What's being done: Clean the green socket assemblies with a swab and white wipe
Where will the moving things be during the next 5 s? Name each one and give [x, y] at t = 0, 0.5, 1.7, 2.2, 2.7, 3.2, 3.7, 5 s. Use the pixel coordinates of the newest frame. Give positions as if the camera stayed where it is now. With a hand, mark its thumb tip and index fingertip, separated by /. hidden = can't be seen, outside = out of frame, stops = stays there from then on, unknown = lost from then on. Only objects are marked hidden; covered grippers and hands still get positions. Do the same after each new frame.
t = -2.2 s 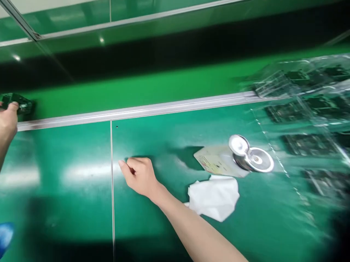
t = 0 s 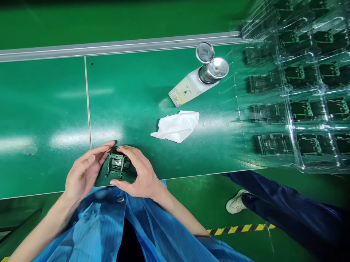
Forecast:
green socket assembly: [118, 165] [114, 169] [108, 174] [109, 172] [111, 170] [111, 169] [113, 168] [109, 172]
left hand: [95, 153]/[108, 146] [114, 180]/[110, 149] [112, 184]/[102, 156] [112, 185]/[105, 155] [112, 183]/[103, 154] [111, 183]/[103, 153] [111, 180]/[103, 153] [111, 176]/[115, 151]
right hand: [109, 181]/[117, 148] [103, 188]/[114, 150] [110, 198]/[115, 153] [112, 199]/[118, 155] [109, 197]/[120, 157] [108, 197]/[120, 148] [113, 187]/[118, 146] [125, 170]/[118, 167]

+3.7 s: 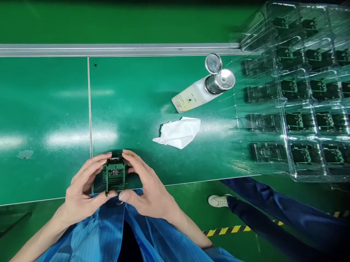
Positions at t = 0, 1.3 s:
left hand: [111, 187]/[105, 160] [113, 184]/[118, 158]
right hand: [116, 197]/[120, 153] [127, 177]/[121, 175]

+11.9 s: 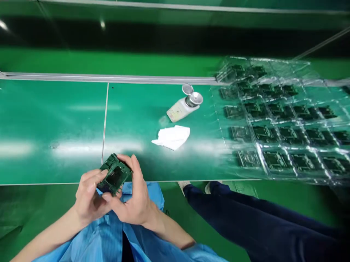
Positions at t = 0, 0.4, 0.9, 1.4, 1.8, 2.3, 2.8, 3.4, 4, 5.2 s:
green socket assembly: [114, 175] [128, 190] [127, 174] [139, 164] [181, 177] [234, 196] [225, 181] [223, 180] [224, 182] [223, 184]
left hand: [118, 187]/[97, 177] [114, 197]/[94, 184] [119, 184]/[122, 154] [132, 175]/[135, 148] [172, 186]/[181, 165] [221, 206]/[234, 186] [216, 190]/[224, 168] [221, 193]/[220, 168] [221, 197]/[218, 170] [222, 199]/[218, 171]
right hand: [107, 192]/[134, 155] [121, 197]/[148, 168] [126, 181]/[142, 148] [139, 174]/[150, 150] [190, 213]/[192, 207] [172, 201]/[166, 192] [175, 189]/[171, 183] [163, 180]/[162, 177] [167, 185]/[168, 178] [168, 187]/[170, 179]

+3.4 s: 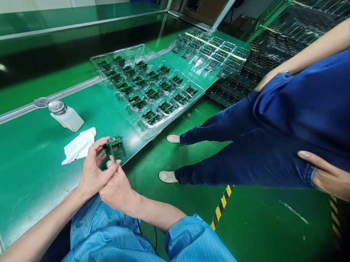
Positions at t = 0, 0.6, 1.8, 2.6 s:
left hand: [119, 159]/[108, 142] [118, 163]/[104, 145] stops
right hand: [96, 181]/[97, 178] [99, 183]/[99, 176] [99, 184]/[100, 175] [95, 193]/[102, 193]

